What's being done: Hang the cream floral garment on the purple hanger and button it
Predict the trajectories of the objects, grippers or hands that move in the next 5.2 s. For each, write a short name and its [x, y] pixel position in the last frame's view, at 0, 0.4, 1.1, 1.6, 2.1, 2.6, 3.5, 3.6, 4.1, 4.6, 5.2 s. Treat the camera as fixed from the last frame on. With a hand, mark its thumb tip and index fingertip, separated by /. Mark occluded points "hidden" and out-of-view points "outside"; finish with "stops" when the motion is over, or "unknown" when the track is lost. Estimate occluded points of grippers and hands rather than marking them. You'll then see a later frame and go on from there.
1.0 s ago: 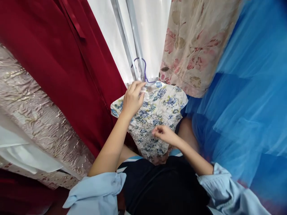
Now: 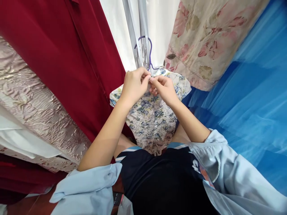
cream and blue floral garment: [152, 112] [151, 112] [149, 110] [154, 116] [165, 105] [176, 116] [159, 125] [155, 125] [143, 116] [145, 119] [156, 116]
left hand: [149, 76]/[151, 78] [148, 78]/[150, 79] [125, 59]/[128, 58] [114, 110]/[116, 108] [149, 107]/[151, 107] [146, 115]/[151, 109] [132, 138]/[136, 134] [122, 128]/[128, 130] [100, 94]/[108, 92] [128, 88]/[127, 81] [125, 92]/[124, 95]
right hand: [149, 76]/[151, 86] [149, 75]/[152, 85] [148, 94]/[152, 96] [158, 117]/[160, 118] [148, 131]/[143, 116] [171, 100]/[170, 103] [168, 82]/[173, 91] [165, 88]/[168, 95] [157, 97]/[161, 104] [160, 99]/[156, 101] [183, 82]/[180, 85]

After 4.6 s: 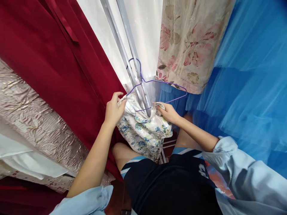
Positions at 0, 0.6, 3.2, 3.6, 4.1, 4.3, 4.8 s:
cream and blue floral garment: [144, 128] [155, 124] [128, 146] [133, 139] [136, 135] [137, 134] [151, 125]
purple wire hanger: [143, 88] [143, 88] hidden hidden hidden hidden [132, 90]
left hand: [125, 101]/[124, 95] [123, 105]/[123, 108] unknown
right hand: [157, 107]/[154, 109] [175, 89]/[174, 92] [152, 201]/[134, 190] [151, 179]/[137, 176] [167, 131]/[172, 123] [166, 128]/[165, 123] [174, 123]/[171, 120]

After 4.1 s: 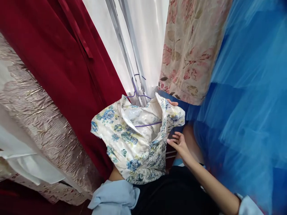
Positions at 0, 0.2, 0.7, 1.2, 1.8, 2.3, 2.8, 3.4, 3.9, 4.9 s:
cream and blue floral garment: [137, 143] [138, 142] [152, 134] [153, 130] [153, 132] [150, 130] [150, 129] [148, 129] [147, 134] [151, 128]
right hand: [167, 140]/[173, 132] [167, 138]/[166, 132] [175, 133]/[172, 130] [172, 134]/[170, 130] [177, 134]/[181, 128] [155, 145]/[159, 152] [156, 147]/[157, 153] [142, 108]/[142, 113] [142, 108]/[142, 112] [150, 135]/[152, 138]

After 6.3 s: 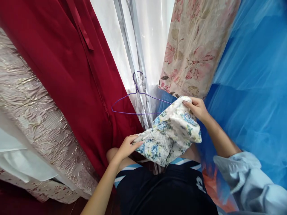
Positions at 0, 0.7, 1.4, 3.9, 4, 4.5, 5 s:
cream and blue floral garment: [170, 133] [150, 130] [149, 129] [147, 130] [148, 129] [146, 130] [149, 129]
left hand: [144, 142]/[141, 145] [114, 126]/[117, 123] [121, 103]/[120, 100] [120, 140]/[126, 132] [132, 142]/[129, 134] [141, 143]/[135, 134] [137, 148]/[122, 145]
right hand: [182, 102]/[182, 105] [158, 100]/[160, 105] [163, 100]/[164, 105] [150, 140]/[150, 140] [149, 140]/[149, 140] [149, 138]/[150, 139] [154, 143]/[156, 147]

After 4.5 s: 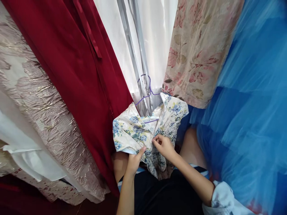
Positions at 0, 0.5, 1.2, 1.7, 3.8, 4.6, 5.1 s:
cream and blue floral garment: [150, 133] [153, 133] [153, 128] [150, 131] [176, 119] [168, 149] [160, 141]
left hand: [145, 146]/[140, 137] [142, 152]/[127, 148] [160, 153]/[163, 151] [158, 157]/[161, 154] [174, 133]/[177, 128] [162, 152]/[169, 153] [132, 148]/[133, 148]
right hand: [154, 141]/[154, 142] [158, 147]/[161, 151] [157, 138]/[158, 144] [152, 108]/[151, 115] [176, 118]/[172, 119] [171, 120]/[170, 117] [168, 109]/[169, 112]

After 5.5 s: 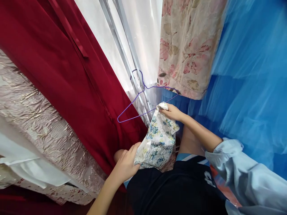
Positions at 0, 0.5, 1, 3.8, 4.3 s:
cream and blue floral garment: [158, 140] [141, 136] [135, 139] hidden [138, 140]
left hand: [138, 162]/[141, 145] [107, 121]/[110, 123] [95, 134]/[103, 133] unknown
right hand: [160, 110]/[161, 111] [159, 117]/[157, 116] [156, 117]/[154, 115] [151, 144]/[149, 140] [162, 140]/[159, 137]

